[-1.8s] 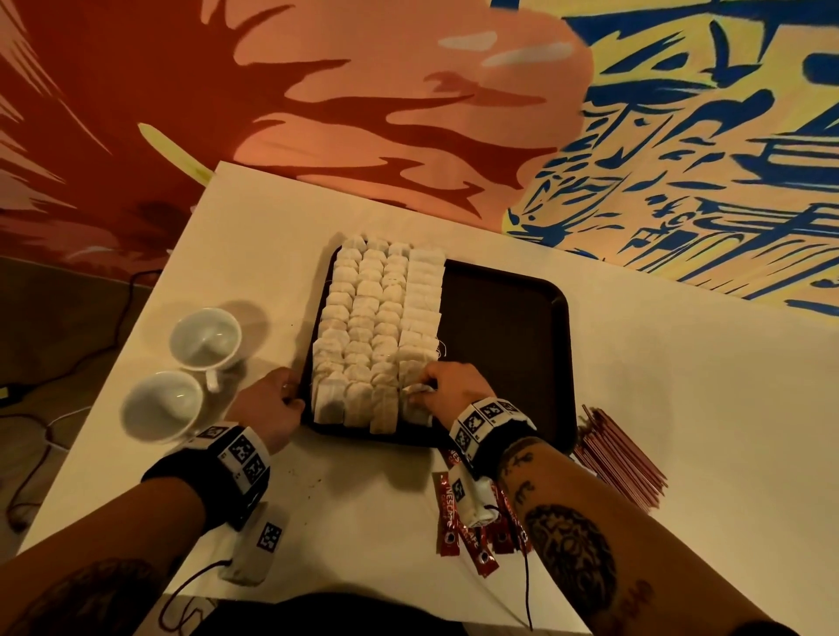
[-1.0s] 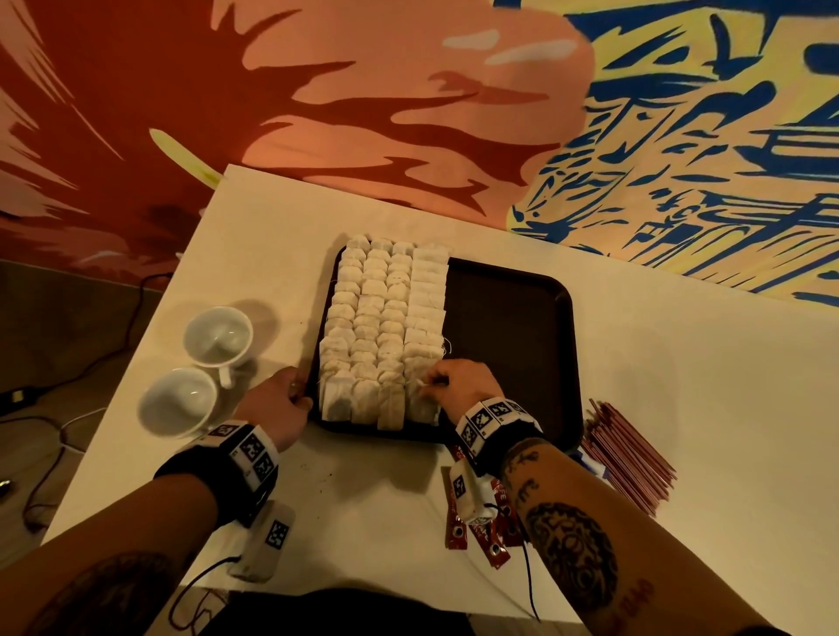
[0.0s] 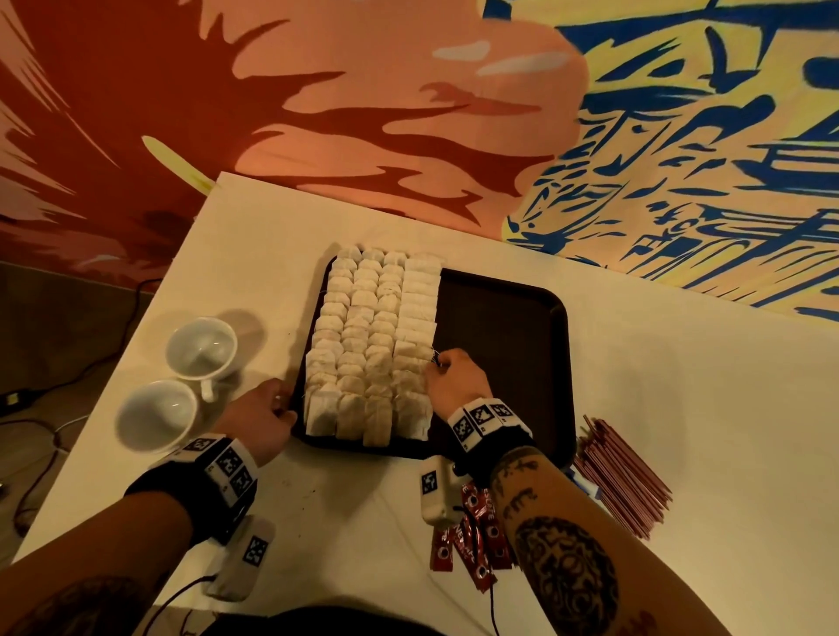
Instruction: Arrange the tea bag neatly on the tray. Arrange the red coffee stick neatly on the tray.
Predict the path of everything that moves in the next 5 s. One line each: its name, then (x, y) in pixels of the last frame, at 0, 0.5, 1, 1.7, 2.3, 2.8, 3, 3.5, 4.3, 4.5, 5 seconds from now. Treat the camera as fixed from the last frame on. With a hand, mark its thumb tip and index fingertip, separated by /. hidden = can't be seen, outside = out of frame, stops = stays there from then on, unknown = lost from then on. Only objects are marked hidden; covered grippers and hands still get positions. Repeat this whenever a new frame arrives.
red Nescafe coffee stick: hidden hidden hidden hidden hidden (396, 461) (434, 428) (459, 350) (501, 343) (492, 333) (482, 318)
red Nescafe coffee stick: hidden hidden hidden hidden hidden hidden (422, 442) (419, 350) (449, 314) (441, 309) (400, 303)
red Nescafe coffee stick: hidden hidden hidden hidden (432, 578) (421, 559) (421, 559) (421, 559) (421, 559) (421, 559) hidden
left hand: (292, 414)/(289, 395) (289, 416)/(290, 393) (291, 416)/(278, 406) (500, 508)/(468, 511) (431, 501)/(414, 464) (398, 475)/(389, 481) (436, 441)/(436, 448) (435, 353)/(438, 364) (468, 321)/(462, 320) (460, 318)/(453, 312) (416, 301)/(416, 303)
right hand: (429, 361)/(438, 360) (435, 333)/(440, 322) (484, 451)/(481, 447) (523, 473)/(493, 458) (515, 469)/(493, 461) (515, 455)/(495, 446) (488, 428)/(479, 422) (492, 334)/(480, 348) (523, 354)/(523, 340) (526, 336)/(522, 312) (502, 322)/(497, 327)

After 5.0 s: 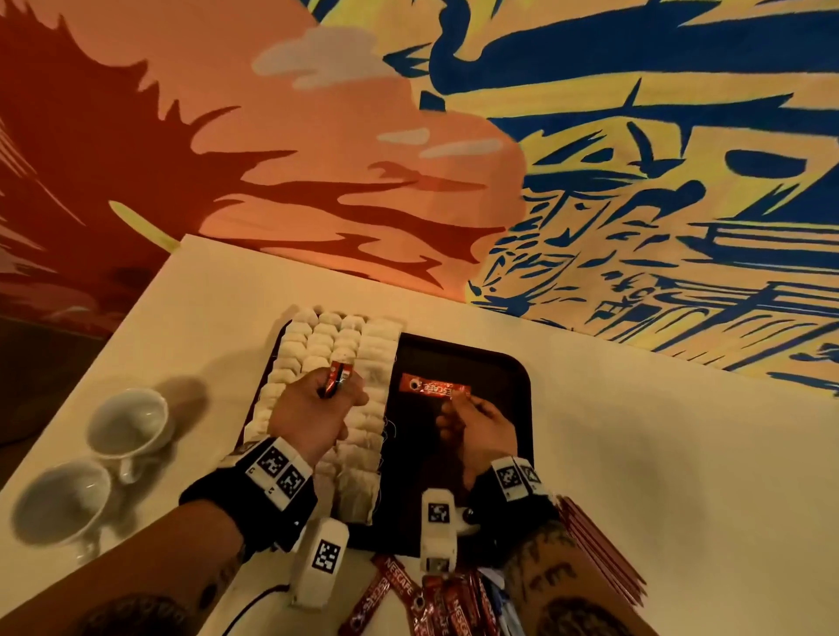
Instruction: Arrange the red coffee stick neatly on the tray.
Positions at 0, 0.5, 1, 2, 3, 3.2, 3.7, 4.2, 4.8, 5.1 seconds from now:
red Nescafe coffee stick: (434, 388) (426, 356) stops
red Nescafe coffee stick: (337, 379) (324, 381) (346, 399) (403, 397) (422, 369) stops
red Nescafe coffee stick: hidden hidden hidden hidden hidden hidden (350, 403) (396, 401) (424, 389) (416, 382)
left hand: (359, 373)/(360, 376) (337, 370)/(348, 382) (348, 374)/(368, 385) (377, 384)/(375, 376) (335, 368)/(346, 367) (334, 368)/(345, 367) (337, 341)/(355, 348) (376, 393)/(381, 394) (363, 392)/(368, 387) (362, 400)/(372, 396)
right hand: (454, 393)/(449, 399) (445, 351)/(435, 371) (442, 349)/(439, 370) (435, 393)/(427, 379) (440, 367)/(452, 365) (437, 364)/(451, 363) (361, 420)/(371, 404) (417, 409)/(411, 408) (450, 388)/(448, 392) (438, 379)/(446, 385)

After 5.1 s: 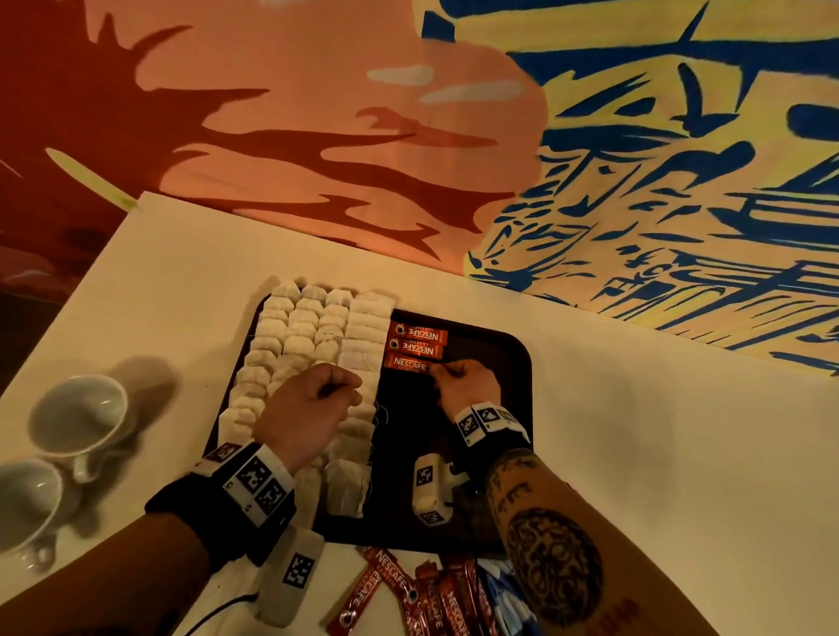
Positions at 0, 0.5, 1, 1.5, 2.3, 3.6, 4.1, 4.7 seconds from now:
red Nescafe coffee stick: hidden hidden hidden hidden (383, 566) (404, 419) (409, 379) (409, 376)
red Nescafe coffee stick: (355, 601) (355, 601) (355, 601) (379, 602) (366, 585) (345, 402) (316, 357) (335, 353)
left hand: (351, 387)/(362, 383) (368, 459)/(378, 456) outside/(372, 559) outside/(373, 588) (345, 594)/(356, 566) (375, 406)/(376, 421) (331, 369)/(334, 387) (333, 367)/(341, 379)
right hand: (433, 360)/(442, 365) (431, 359)/(444, 370) (442, 474)/(442, 475) (438, 513)/(442, 511) (413, 582)/(407, 572) (434, 424)/(440, 422) (427, 375)/(440, 374) (434, 360)/(451, 368)

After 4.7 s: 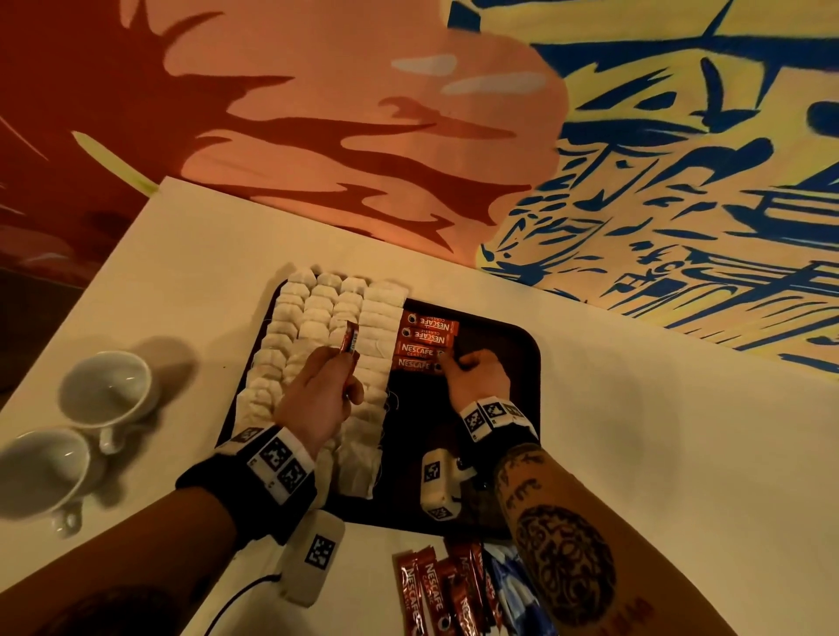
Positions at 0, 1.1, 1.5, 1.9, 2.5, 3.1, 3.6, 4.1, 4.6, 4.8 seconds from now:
red Nescafe coffee stick: (350, 338) (409, 365) (429, 336) (427, 322) stops
red Nescafe coffee stick: hidden hidden hidden hidden (352, 358) (417, 372) (431, 354) (425, 334) stops
left hand: (348, 351)/(356, 363) (383, 363)/(385, 370) (357, 355)/(353, 348) (346, 346)/(348, 339) (372, 357)/(362, 355) (401, 379)/(398, 362) (382, 370)/(381, 361) (369, 394)/(377, 386) (378, 405)/(390, 397) (405, 460)/(418, 453)
right hand: (445, 350)/(462, 358) (441, 360)/(439, 355) (460, 338)/(463, 343) (451, 314)/(459, 321) (446, 301)/(451, 317) (435, 362)/(435, 366) (465, 354)/(465, 357) (444, 330)/(450, 342) (453, 333)/(464, 346) (453, 372)/(465, 378)

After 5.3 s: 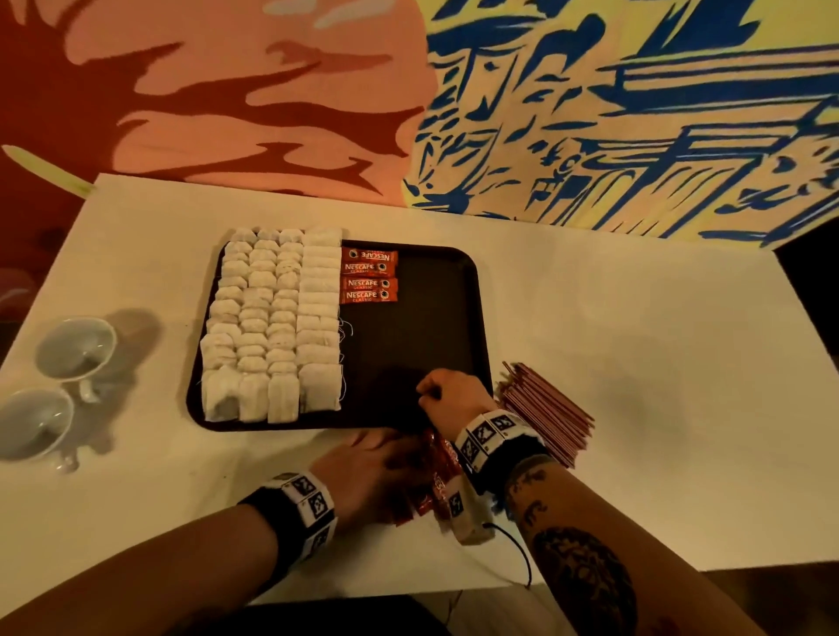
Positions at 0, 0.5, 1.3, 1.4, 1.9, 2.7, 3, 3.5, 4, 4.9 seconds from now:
red Nescafe coffee stick: hidden hidden hidden hidden (386, 431) (375, 314) (369, 317) (367, 283) (362, 291) (366, 293)
red Nescafe coffee stick: hidden hidden hidden hidden hidden (327, 299) (330, 301) (302, 298) (279, 290) (311, 298)
red Nescafe coffee stick: hidden hidden hidden hidden hidden (321, 299) (325, 300) (293, 298) (271, 290) (297, 301)
red Nescafe coffee stick: hidden hidden hidden hidden hidden (315, 300) (319, 300) (285, 297) (263, 290) (280, 295)
left hand: (401, 515)/(429, 478) (365, 479)/(370, 467) (427, 505)/(443, 453) (420, 486)/(433, 453) (387, 432)/(403, 412) (347, 294)/(356, 314) (350, 298)/(348, 320) (315, 289)/(314, 309) (286, 293)/(286, 299) (318, 301)/(311, 303)
right hand: (424, 394)/(418, 388) (420, 396)/(416, 392) (429, 386)/(422, 385) (428, 389)/(421, 385) (414, 383)/(405, 383) (408, 299)/(394, 299) (398, 304)/(385, 311) (402, 277)/(408, 283) (383, 269)/(397, 277) (395, 266)/(406, 280)

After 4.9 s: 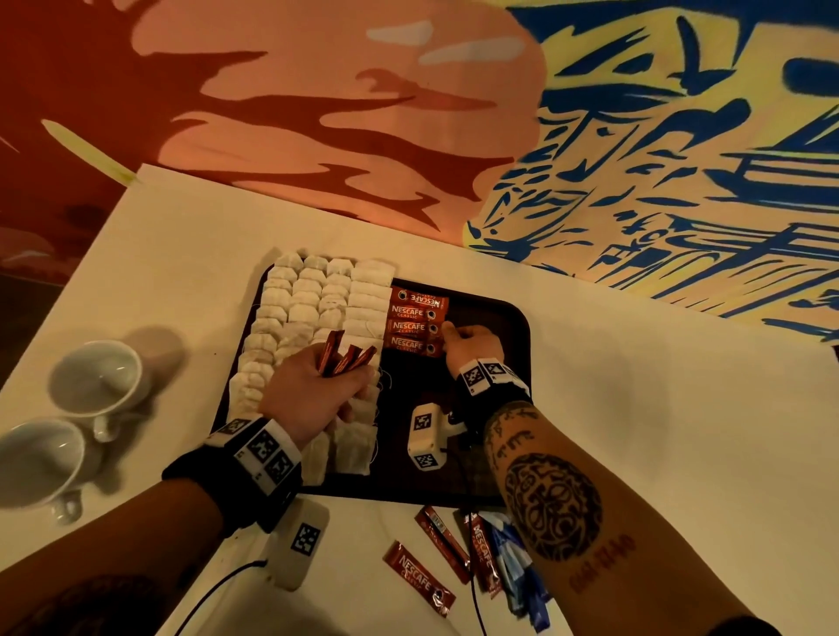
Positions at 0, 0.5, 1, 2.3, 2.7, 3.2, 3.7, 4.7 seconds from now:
red Nescafe coffee stick: (362, 359) (390, 374) (419, 398) (413, 343) stops
red Nescafe coffee stick: (346, 361) (369, 374) (377, 374) (330, 355) (335, 352) (371, 353) (432, 393) (428, 395)
red Nescafe coffee stick: (329, 351) (361, 364) (368, 371) (323, 351) (328, 348) (365, 356) (386, 375) (373, 363)
left hand: (369, 364)/(361, 364) (401, 383)/(380, 377) (407, 391)/(398, 383) (349, 349)/(346, 364) (354, 346)/(352, 360) (381, 356)/(388, 365) (410, 383)/(411, 385) (405, 373)/(401, 370)
right hand: (447, 319)/(454, 332) (403, 356)/(394, 382) (448, 372)/(439, 384) (438, 337)/(445, 342) (428, 333)/(446, 343) (432, 334)/(429, 343) (459, 376)/(451, 388) (465, 392)/(461, 383)

